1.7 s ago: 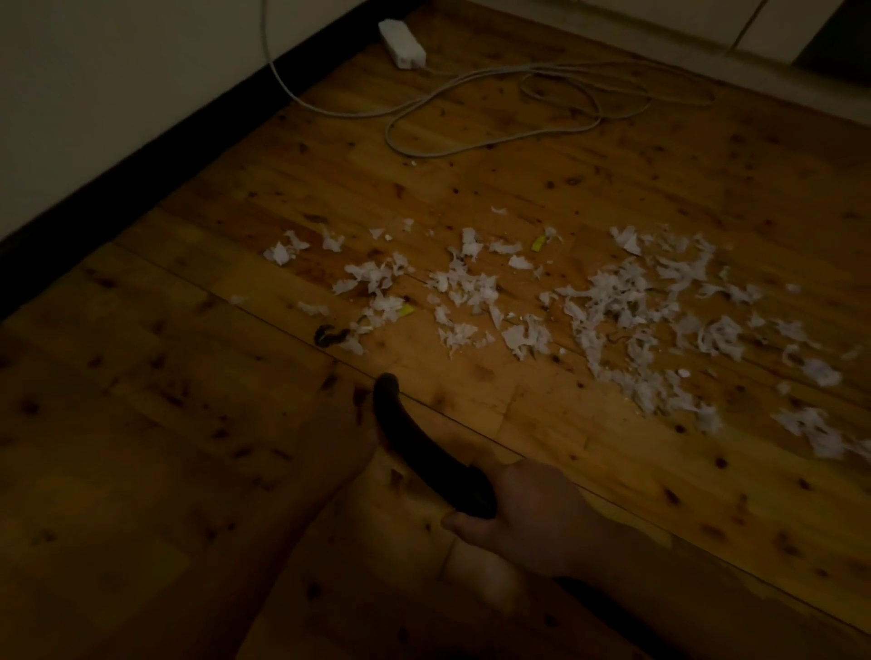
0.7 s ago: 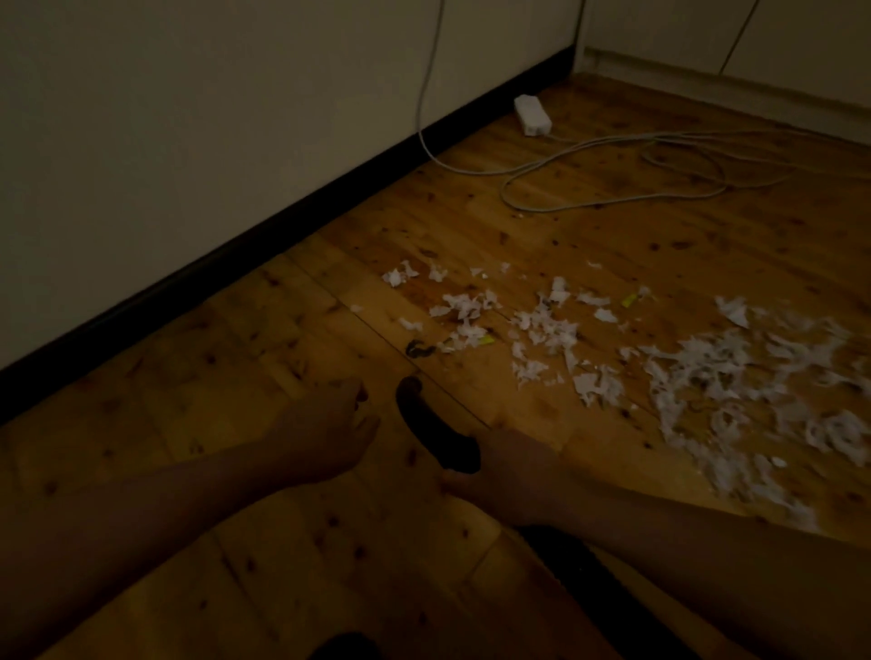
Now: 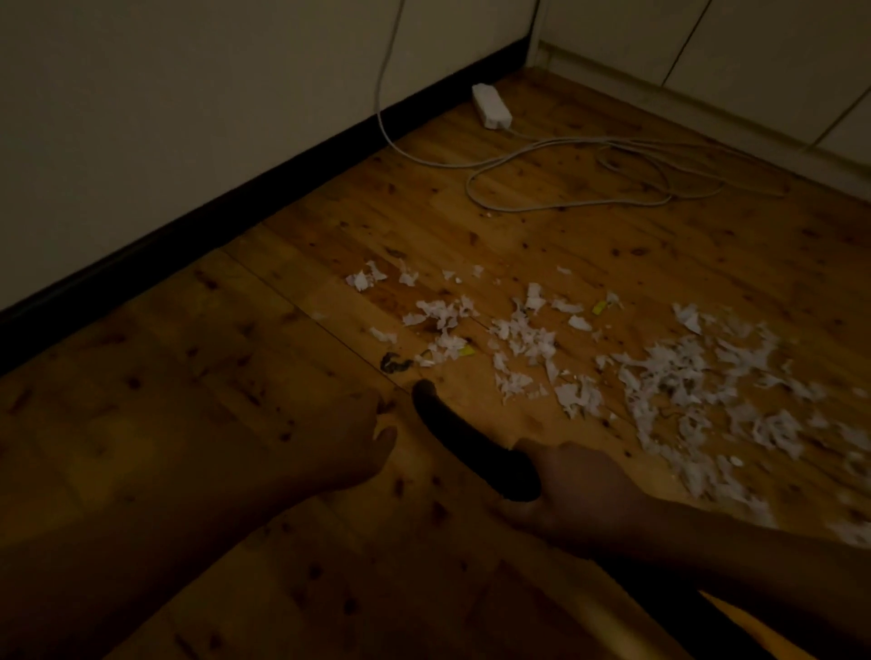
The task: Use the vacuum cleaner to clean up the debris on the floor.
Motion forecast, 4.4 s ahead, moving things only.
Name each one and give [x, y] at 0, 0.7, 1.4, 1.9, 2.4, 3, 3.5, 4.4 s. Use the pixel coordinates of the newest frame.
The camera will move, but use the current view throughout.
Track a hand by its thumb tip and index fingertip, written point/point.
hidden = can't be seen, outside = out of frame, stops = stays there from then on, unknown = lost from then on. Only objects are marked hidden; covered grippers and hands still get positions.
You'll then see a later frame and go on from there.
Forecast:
black vacuum hose with curved nozzle: [501, 469] [498, 474] [484, 458] [463, 444] [445, 430] [402, 404] [373, 389] [382, 355]
left hand: [397, 421]/[385, 400] [423, 422]/[406, 393] [422, 397]/[405, 398] [386, 394]/[370, 380] [378, 398]/[365, 381] [340, 367]/[323, 362] [319, 357]/[303, 350] [341, 338]/[329, 324]
right hand: [485, 497]/[495, 455] [488, 494]/[494, 432] [473, 472]/[485, 435] [448, 456]/[464, 425] [433, 442]/[448, 403] [387, 417]/[399, 376] [359, 404]/[383, 373] [370, 369]/[388, 343]

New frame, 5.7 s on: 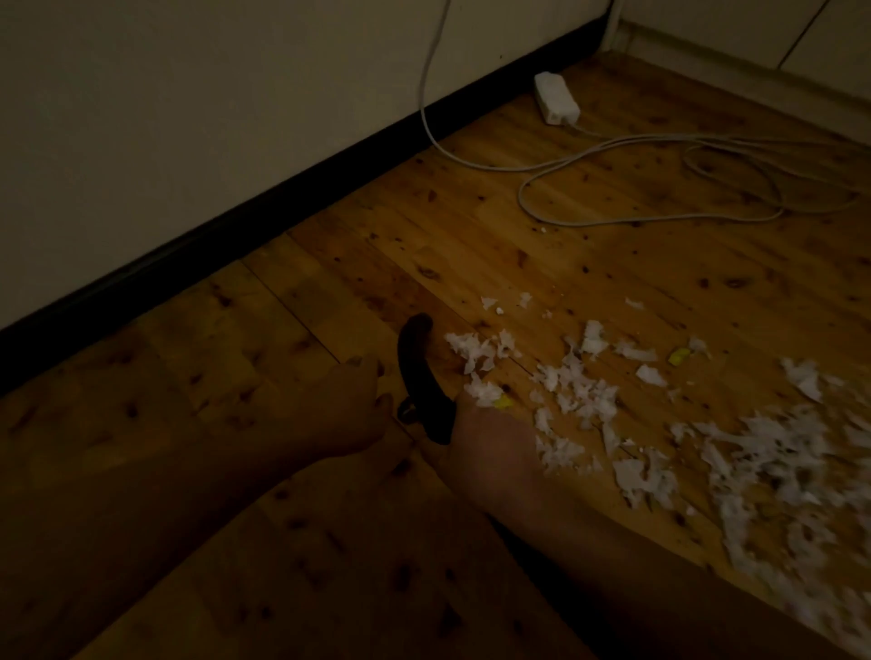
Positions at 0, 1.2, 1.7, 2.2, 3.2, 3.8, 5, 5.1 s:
black vacuum hose with curved nozzle: [434, 412] [481, 418] [479, 453] [487, 493] [537, 522] [538, 473] [550, 379] [556, 376]
left hand: [393, 388]/[384, 360] [439, 400]/[423, 378] [445, 412]/[433, 392] [450, 422]/[436, 417] [494, 452]/[480, 416] [502, 437]/[488, 400] [506, 404]/[491, 373] [508, 396]/[495, 366]
right hand: [419, 427]/[453, 404] [462, 429]/[499, 410] [461, 471]/[497, 442] [467, 514]/[501, 479] [516, 543]/[551, 518] [519, 491]/[544, 440] [533, 388]/[562, 386] [535, 384]/[567, 383]

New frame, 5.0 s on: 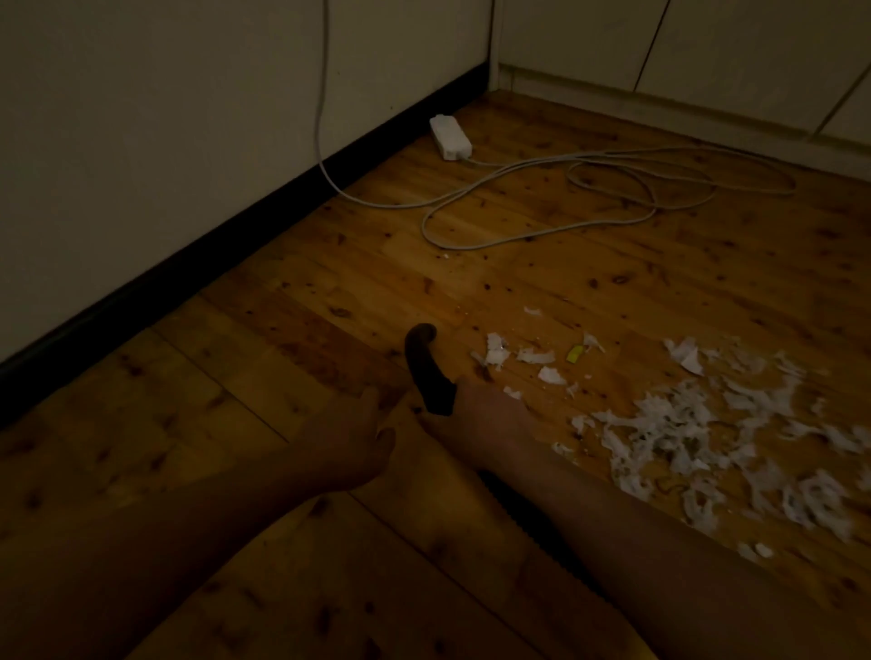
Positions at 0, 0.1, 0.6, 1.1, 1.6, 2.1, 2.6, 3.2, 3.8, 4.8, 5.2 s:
black vacuum hose with curved nozzle: [438, 395] [445, 391] [458, 347] [457, 317] [454, 306] [392, 334] [307, 392] [228, 356] [206, 338] [328, 464] [418, 566]
left hand: [396, 425]/[385, 398] [397, 418]/[387, 391] [397, 385]/[391, 369] [402, 332]/[389, 303] [396, 326]/[383, 300] [302, 352]/[291, 324] [235, 400]/[224, 370] [118, 428]/[112, 409] [93, 437]/[87, 422] [250, 433]/[248, 402] [328, 487]/[330, 439]
right hand: [420, 406]/[453, 399] [422, 401]/[459, 395] [441, 357]/[472, 353] [436, 326]/[463, 326] [436, 314]/[458, 311] [373, 343]/[394, 342] [275, 410]/[294, 361] [200, 354]/[224, 367] [193, 320]/[193, 349] [322, 495]/[330, 460] [383, 589]/[420, 536]

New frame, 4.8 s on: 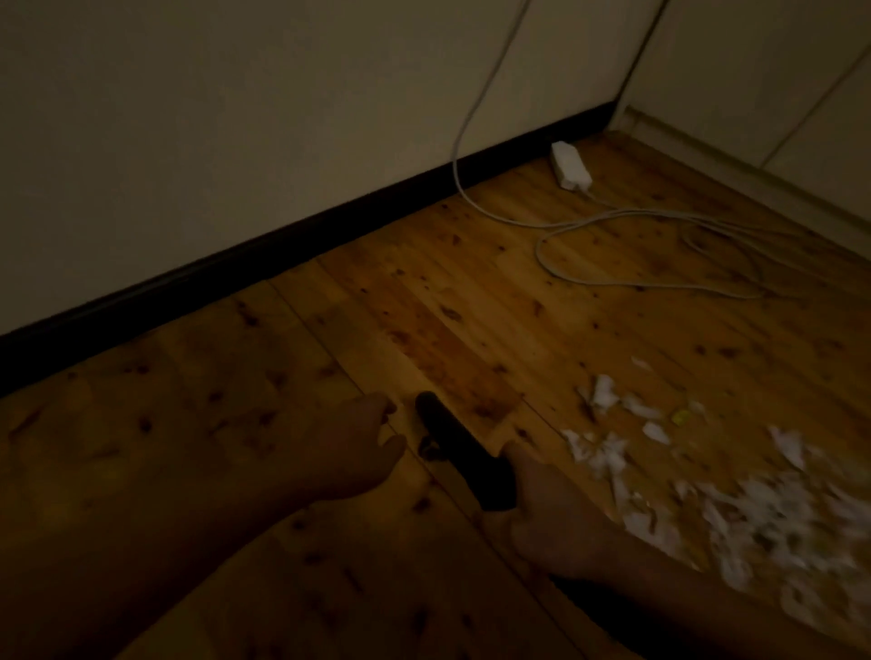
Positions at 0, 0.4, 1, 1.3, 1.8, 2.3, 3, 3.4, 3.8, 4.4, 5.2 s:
black vacuum hose with curved nozzle: [489, 479] [582, 612] outside outside outside outside outside outside outside outside outside
left hand: [410, 425]/[400, 391] [501, 506]/[491, 454] [571, 577]/[565, 528] [651, 618]/[643, 563] outside/[644, 614] outside outside outside outside outside/[741, 659] [627, 618]/[611, 548]
right hand: [481, 509]/[490, 476] [552, 626]/[576, 579] outside outside outside outside outside outside outside outside outside

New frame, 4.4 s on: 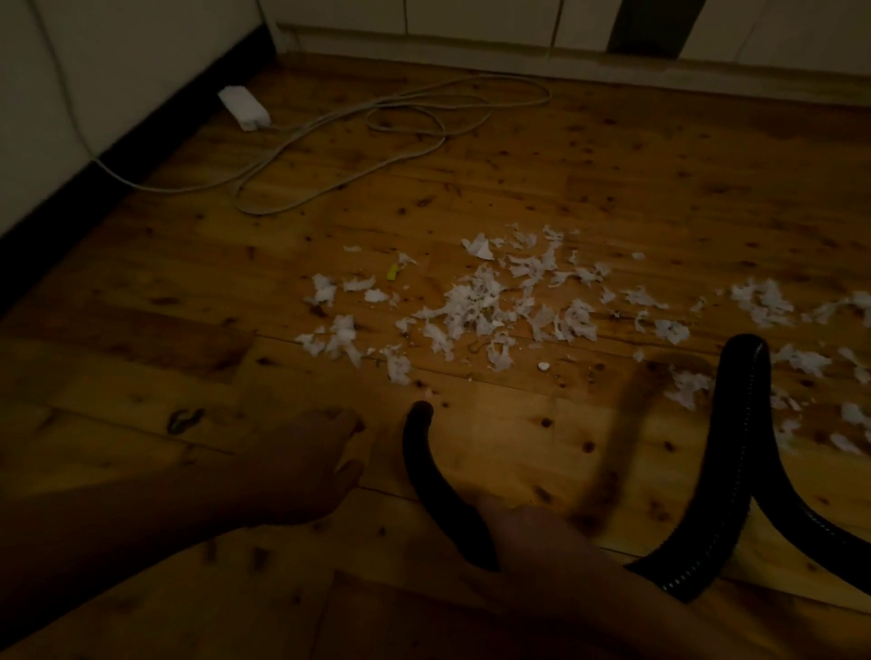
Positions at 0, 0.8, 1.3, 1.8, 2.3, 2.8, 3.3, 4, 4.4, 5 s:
black vacuum hose with curved nozzle: [468, 532] [353, 455] [321, 428] [339, 417] [314, 392] [309, 359] [321, 359] [340, 313] [356, 280] [371, 256]
left hand: [373, 449]/[375, 409] [271, 437]/[269, 399] [235, 437]/[233, 401] [233, 441]/[233, 404] [244, 434]/[243, 398] [250, 417]/[249, 387] [280, 408]/[277, 379] [305, 339]/[296, 315] [311, 317]/[304, 297] [297, 327]/[292, 309]
right hand: [454, 562]/[462, 506] [336, 485]/[355, 449] [306, 457]/[326, 423] [323, 447]/[345, 415] [301, 422]/[321, 394] [299, 381]/[317, 367] [312, 378]/[324, 359] [329, 332]/[346, 311] [342, 295]/[364, 279] [360, 272]/[378, 266]

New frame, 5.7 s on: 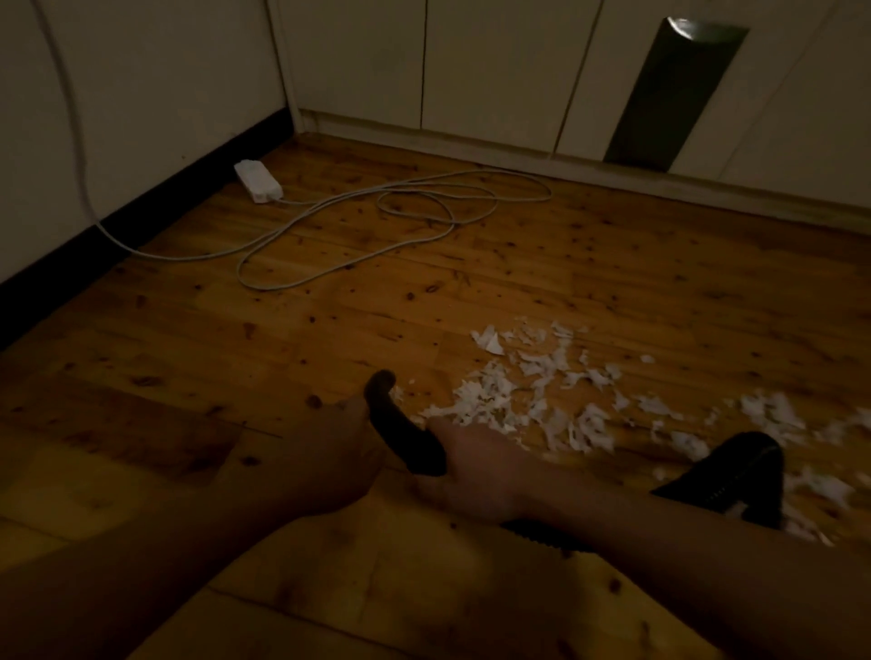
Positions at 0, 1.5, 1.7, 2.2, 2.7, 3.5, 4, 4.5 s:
black vacuum hose with curved nozzle: [419, 450] [555, 610] [623, 636] outside outside outside outside outside
left hand: [387, 436]/[381, 393] [566, 647]/[592, 598] outside/[666, 619] outside outside outside outside outside
right hand: [410, 479]/[418, 450] outside outside unknown

